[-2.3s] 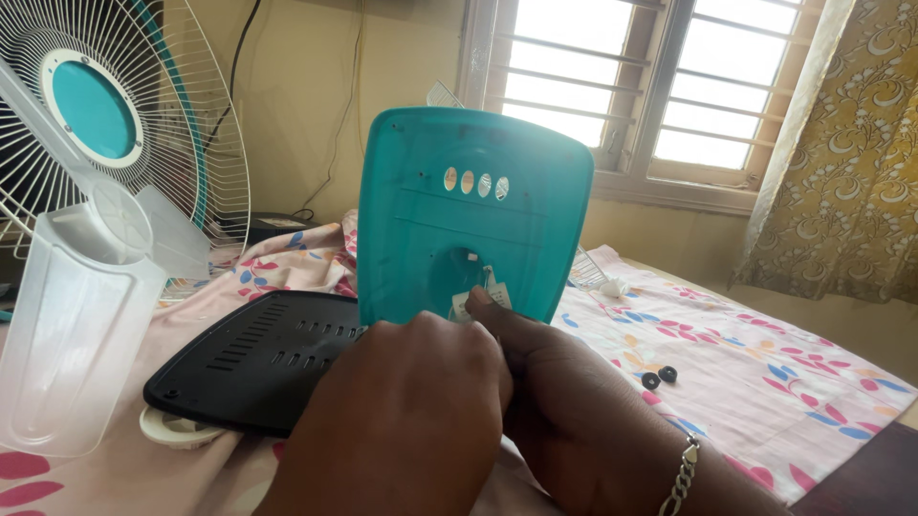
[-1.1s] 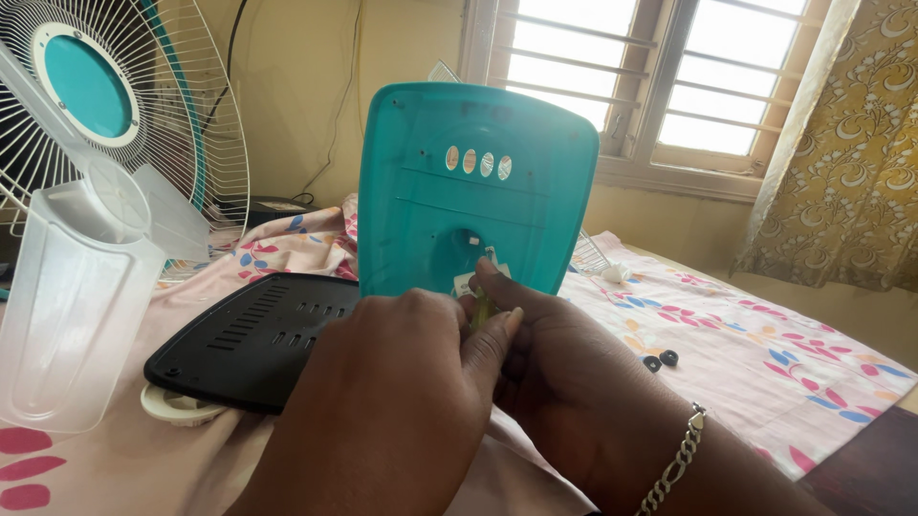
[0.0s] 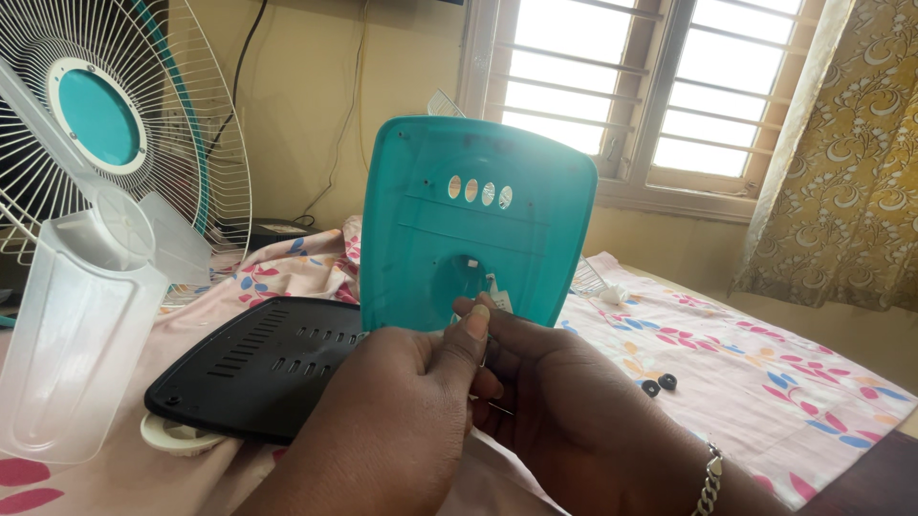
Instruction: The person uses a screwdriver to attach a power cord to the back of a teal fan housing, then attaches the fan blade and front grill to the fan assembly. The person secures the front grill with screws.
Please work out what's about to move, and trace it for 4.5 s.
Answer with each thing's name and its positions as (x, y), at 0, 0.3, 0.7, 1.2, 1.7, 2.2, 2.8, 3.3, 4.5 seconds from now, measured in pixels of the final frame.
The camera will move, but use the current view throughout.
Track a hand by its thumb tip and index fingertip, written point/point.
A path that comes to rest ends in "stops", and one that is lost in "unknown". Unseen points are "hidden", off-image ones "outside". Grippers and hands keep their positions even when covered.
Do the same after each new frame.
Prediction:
left hand: (482, 312)/(477, 410) (485, 317)/(494, 387) (469, 324)/(492, 409) (513, 375)/(449, 374) (503, 361)/(450, 378) (496, 358)/(469, 437) (491, 328)/(506, 399) (469, 330)/(504, 391) (512, 393)/(471, 399)
right hand: (488, 302)/(467, 330) (488, 305)/(468, 334) (498, 304)/(464, 340) (492, 292)/(458, 326) (479, 299)/(466, 318) (484, 304)/(477, 322) (477, 294)/(478, 331) (499, 295)/(482, 360) (502, 312)/(465, 343)

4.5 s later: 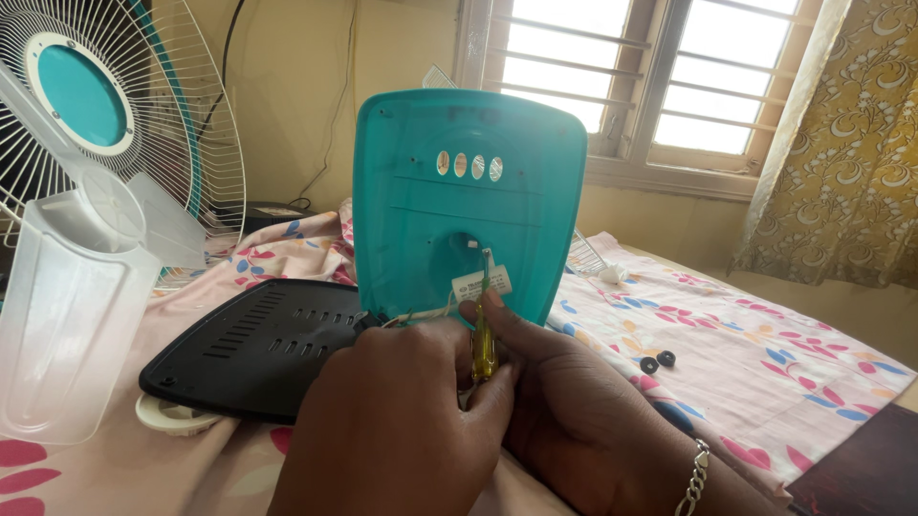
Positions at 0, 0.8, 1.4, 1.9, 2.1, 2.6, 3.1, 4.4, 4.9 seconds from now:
yellow-handled screwdriver: (483, 333) (476, 336) (481, 326) (485, 324) (483, 326) (482, 319) (483, 311) (499, 313) (499, 317)
left hand: (506, 373)/(466, 380) (505, 379)/(455, 382) (506, 369)/(477, 359) (509, 369)/(479, 362) (513, 366)/(487, 359) (511, 344)/(488, 351) (519, 318)/(484, 348) (483, 308)/(525, 358) (506, 341)/(466, 393)
right hand: (496, 292)/(458, 324) (489, 286)/(452, 312) (503, 284)/(466, 304) (505, 288)/(460, 310) (504, 287)/(460, 312) (501, 278)/(468, 304) (501, 274)/(473, 298) (509, 275)/(497, 338) (519, 311)/(485, 320)

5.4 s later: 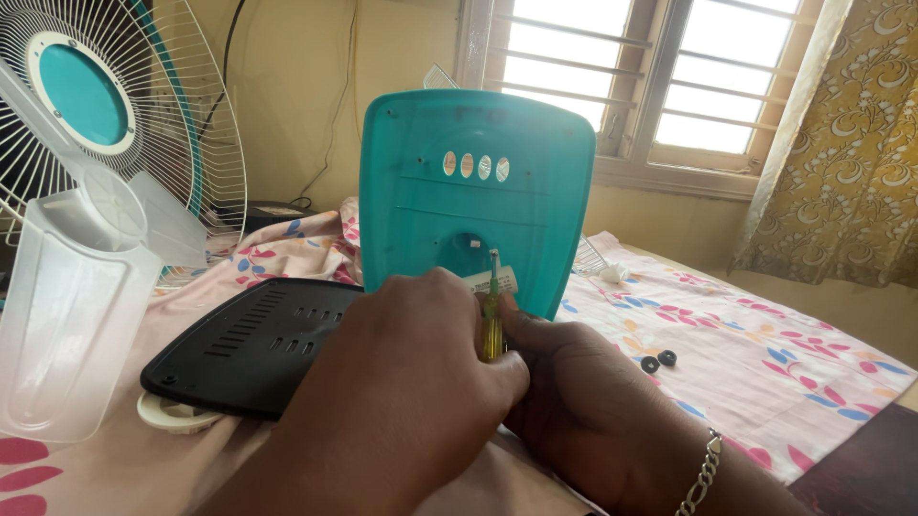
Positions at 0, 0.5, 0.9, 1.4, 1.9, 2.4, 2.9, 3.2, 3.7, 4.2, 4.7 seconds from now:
yellow-handled screwdriver: (492, 318) (487, 301) (478, 310) (480, 325) (483, 334) (488, 324) (493, 324) (499, 329) (505, 330) (511, 331) (511, 325)
left hand: (516, 366)/(470, 349) (494, 365)/(451, 321) (513, 351)/(469, 374) (514, 329)/(481, 380) (510, 309)/(477, 377) (494, 297)/(485, 367) (521, 288)/(544, 336) (518, 298)/(503, 362) (506, 349)/(466, 314) (509, 318)/(517, 371) (518, 310)/(523, 356)
right hand: (504, 288)/(456, 314) (498, 293)/(478, 305) (492, 287)/(472, 310) (499, 279)/(486, 312) (498, 272)/(482, 314) (515, 269)/(470, 298) (503, 257)/(490, 295) (504, 274)/(491, 301) (494, 272)/(482, 290) (505, 250)/(494, 302) (511, 262)/(481, 296)

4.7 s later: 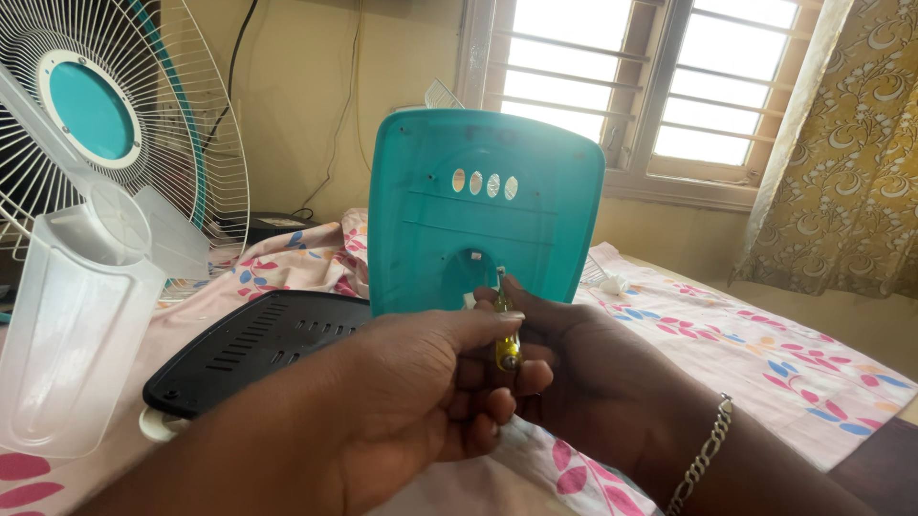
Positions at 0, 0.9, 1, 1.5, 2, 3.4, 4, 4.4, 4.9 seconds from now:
yellow-handled screwdriver: (506, 335) (504, 315) (504, 314) (509, 337) (504, 328) (504, 335) (502, 344) (505, 318) (503, 329)
left hand: (512, 321)/(518, 365) (512, 361)/(470, 357) (511, 358)/(481, 367) (504, 319)/(503, 369) (477, 329)/(494, 363) (501, 334)/(502, 377) (519, 325)/(486, 377) (526, 351)/(483, 372) (507, 329)/(503, 385)

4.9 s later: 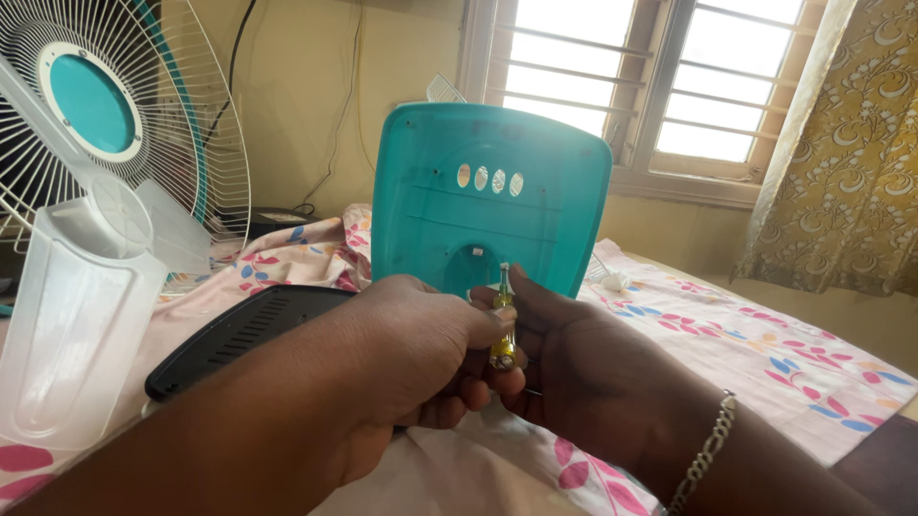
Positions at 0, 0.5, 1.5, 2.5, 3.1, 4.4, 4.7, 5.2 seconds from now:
yellow-handled screwdriver: (503, 325) (505, 354) (504, 332) (500, 337) (501, 339) (498, 331) (494, 331) (494, 342)
left hand: (507, 325)/(503, 381) (527, 324)/(478, 360) (493, 332)/(502, 377) (498, 335)/(504, 370) (514, 341)/(493, 382) (509, 345)/(502, 387) (488, 342)/(507, 372) (496, 339)/(500, 381)
right hand: (511, 271)/(482, 308) (507, 268)/(482, 305) (513, 278)/(482, 300) (511, 278)/(477, 306) (505, 274)/(489, 310) (509, 265)/(481, 305) (509, 296)/(484, 315) (500, 296)/(481, 323)

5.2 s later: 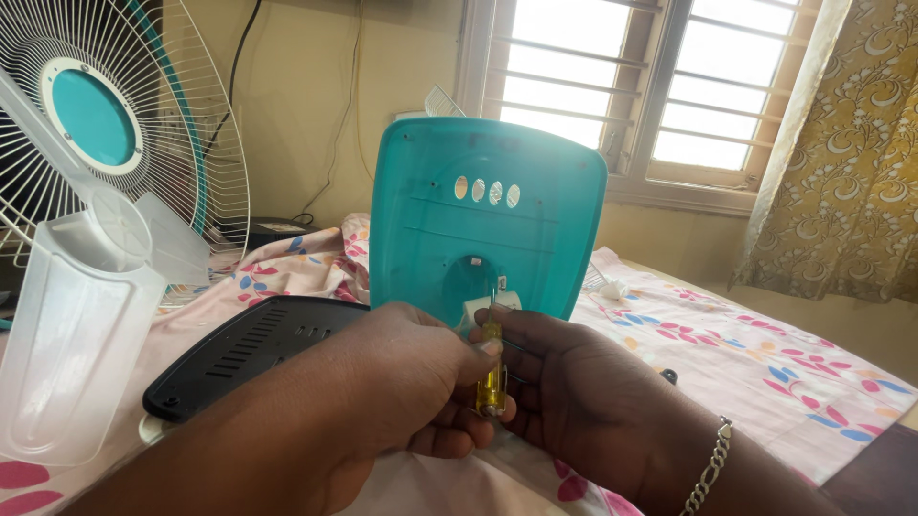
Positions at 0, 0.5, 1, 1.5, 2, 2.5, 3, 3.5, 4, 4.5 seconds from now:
yellow-handled screwdriver: (491, 358) (478, 345) (475, 321) (476, 313) (462, 291) (479, 287) (468, 284) (467, 288) stops
small white wired capacitor: (491, 308) (491, 308) (489, 318) (487, 327) (485, 336) (478, 337) (476, 328) (474, 330) (475, 332) (482, 334)
left hand: (493, 356)/(498, 397) (484, 379)/(486, 407) (496, 340)/(489, 376) (498, 334)/(488, 367) (470, 324)/(454, 329) (498, 359)/(465, 305) (463, 346)/(456, 280) (472, 347)/(459, 297) (477, 347)/(461, 291) (472, 347)/(461, 289)
right hand: (497, 312)/(478, 339) (509, 305)/(494, 326) (487, 290)/(514, 295) (496, 290)/(502, 308) (510, 314)/(506, 321) (513, 323)/(497, 331) (502, 325)/(493, 320) (494, 323)/(485, 324) (493, 326)/(504, 319) (497, 325)/(502, 316)

